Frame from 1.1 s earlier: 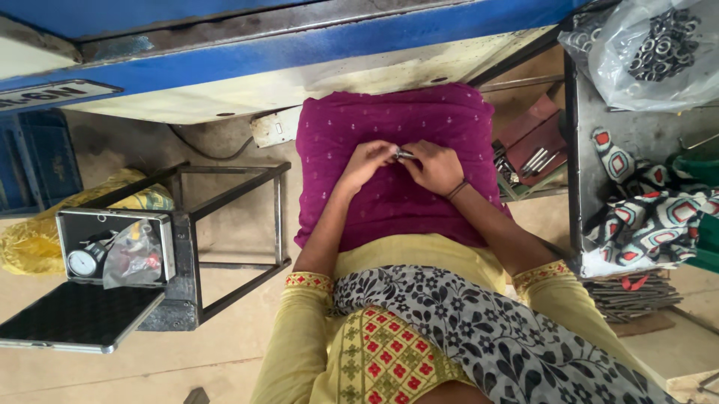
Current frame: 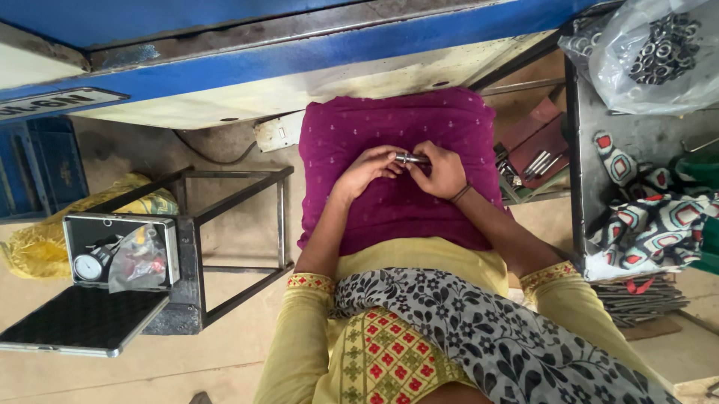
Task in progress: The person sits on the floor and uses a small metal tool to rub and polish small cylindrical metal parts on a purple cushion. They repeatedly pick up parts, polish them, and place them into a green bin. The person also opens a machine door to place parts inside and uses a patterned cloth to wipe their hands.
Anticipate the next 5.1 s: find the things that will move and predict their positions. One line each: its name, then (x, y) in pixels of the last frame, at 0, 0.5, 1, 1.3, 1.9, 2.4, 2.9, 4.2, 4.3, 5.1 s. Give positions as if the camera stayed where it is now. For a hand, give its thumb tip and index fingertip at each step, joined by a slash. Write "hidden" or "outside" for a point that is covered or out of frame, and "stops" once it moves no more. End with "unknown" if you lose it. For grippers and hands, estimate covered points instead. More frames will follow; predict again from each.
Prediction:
small metal ring: (402, 158) (397, 154) (395, 154) (396, 153) (394, 155) (398, 156) (401, 157) (392, 161) (377, 153) (395, 151)
left hand: (394, 155)/(403, 156) (392, 154)/(398, 147) (394, 158)/(396, 149) (393, 156)/(396, 146) (393, 155)/(395, 146) (396, 161)/(399, 151) (399, 161)/(402, 152) (389, 156)/(392, 156) (377, 147)/(378, 150) (391, 158)/(396, 144)

